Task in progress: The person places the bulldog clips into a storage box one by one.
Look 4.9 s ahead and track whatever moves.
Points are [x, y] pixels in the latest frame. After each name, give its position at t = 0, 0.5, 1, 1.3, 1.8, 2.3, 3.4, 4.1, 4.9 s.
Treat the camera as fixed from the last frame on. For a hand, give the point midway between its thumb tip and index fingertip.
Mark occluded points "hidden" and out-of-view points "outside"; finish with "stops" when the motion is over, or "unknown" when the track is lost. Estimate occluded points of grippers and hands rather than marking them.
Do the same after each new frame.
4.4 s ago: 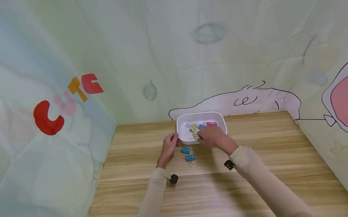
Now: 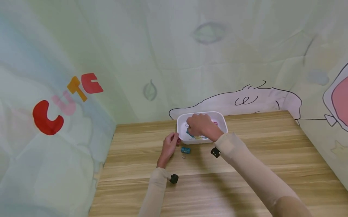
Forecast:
teal blue bulldog clip: [190, 132] [195, 137] stops
teal blue bulldog clip: [186, 150] [186, 150] [186, 150] [186, 150] [186, 150] hidden [183, 153] [187, 148] [189, 129]
right hand: [183, 128] [181, 125] [180, 131] [179, 140] [179, 151] [179, 151] [181, 151] [185, 146] [184, 126]

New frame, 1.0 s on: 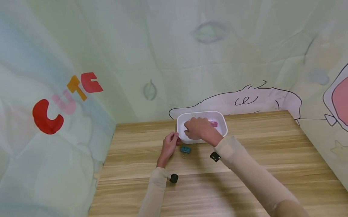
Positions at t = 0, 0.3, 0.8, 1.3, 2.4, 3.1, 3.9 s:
teal blue bulldog clip: [185, 149] [185, 149] [185, 149] hidden [183, 153] [187, 148] [189, 129]
right hand: [181, 131] [179, 139] [180, 151] [180, 151] [181, 151] [185, 146] [184, 126]

